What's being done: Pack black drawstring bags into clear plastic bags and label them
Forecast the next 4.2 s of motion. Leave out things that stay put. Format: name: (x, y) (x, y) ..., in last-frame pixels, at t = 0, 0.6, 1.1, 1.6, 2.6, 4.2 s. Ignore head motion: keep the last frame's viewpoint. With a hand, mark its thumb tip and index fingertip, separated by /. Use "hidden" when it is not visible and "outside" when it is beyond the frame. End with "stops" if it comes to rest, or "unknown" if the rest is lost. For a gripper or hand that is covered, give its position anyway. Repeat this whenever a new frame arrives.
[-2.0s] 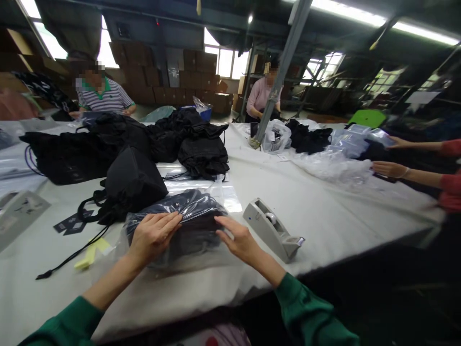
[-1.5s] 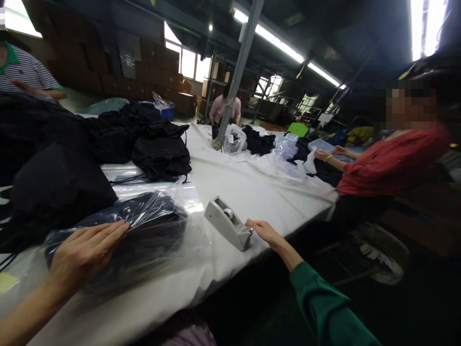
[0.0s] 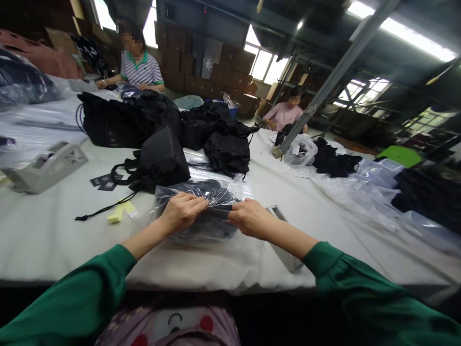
right hand: (230, 220)/(234, 222) (230, 208)/(234, 214) (229, 209)/(230, 204) (228, 212)/(224, 204) (230, 211)/(224, 199) (308, 245)/(307, 257)

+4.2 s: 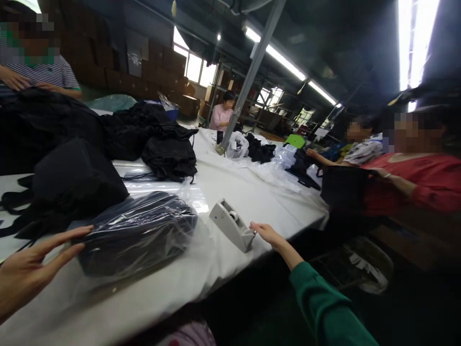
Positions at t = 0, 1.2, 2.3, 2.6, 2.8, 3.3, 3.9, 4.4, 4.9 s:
black bag in clear plastic wrap: hidden (146, 234) (136, 229) (137, 226) (139, 223) (141, 225) (148, 229) (160, 221) (141, 244)
right hand: (250, 223)/(251, 231) (259, 250)/(263, 259) (107, 231)/(123, 226) (113, 227)/(122, 227) (115, 226)/(118, 226) (107, 221)/(129, 212) (174, 196)/(174, 196) (189, 206)/(175, 210) unknown

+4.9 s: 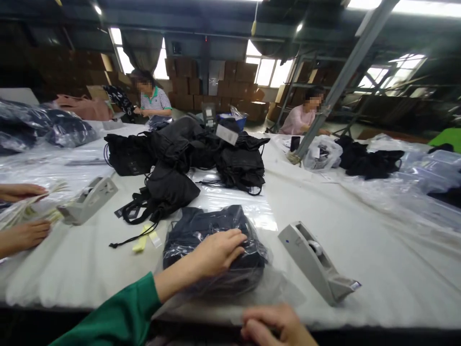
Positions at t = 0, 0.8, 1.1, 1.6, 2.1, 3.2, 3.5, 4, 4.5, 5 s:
yellow label backing strip: (146, 237) (150, 231) (149, 240) (177, 260) (158, 246) (136, 249) stops
white barcode label: hidden hidden hidden (136, 306) (41, 334) (79, 322) (143, 299) (197, 280) (208, 263) (210, 278)
left hand: (241, 251)/(246, 244) (157, 235)/(152, 239) (150, 241)/(149, 238) (115, 304)/(117, 302) outside/(77, 329) (102, 308)/(93, 245) (140, 294)/(143, 260) (183, 291)/(182, 304) (212, 283)/(213, 281) (203, 292)/(197, 291)

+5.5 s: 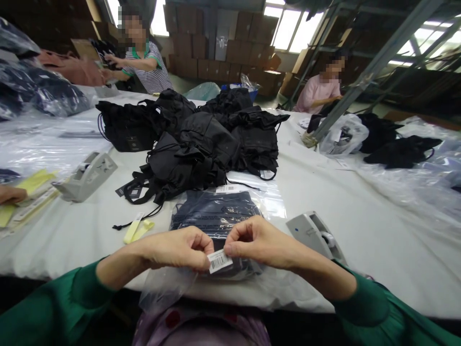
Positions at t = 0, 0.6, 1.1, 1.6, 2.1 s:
black bag in clear plastic wrap: (218, 229) (218, 229) (223, 224) (226, 226) (227, 223)
white barcode label: (220, 260) (221, 255) (243, 193) (227, 199) (226, 202)
left hand: (205, 268)/(205, 268) (207, 261)/(209, 261) (221, 213)/(229, 200) (228, 240)/(232, 217) (228, 226)/(229, 205)
right hand: (225, 250)/(227, 255) (226, 245)/(223, 241) (246, 190)/(250, 200) (229, 195)/(235, 201) (228, 204)/(234, 208)

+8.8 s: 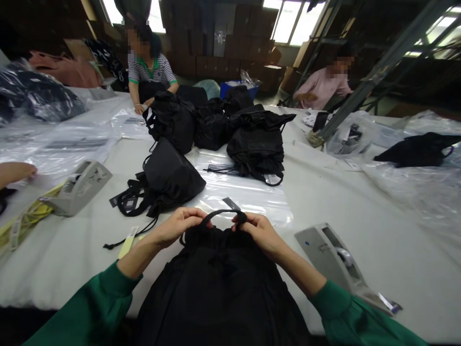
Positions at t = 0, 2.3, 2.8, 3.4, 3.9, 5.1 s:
black drawstring bag: (220, 293) (230, 309) (228, 298) (228, 291) (217, 276) (226, 239)
left hand: (204, 220)/(208, 224) outside/(277, 292) outside/(252, 278) (218, 335)/(230, 282) (228, 280)/(233, 246) (202, 171)/(201, 168)

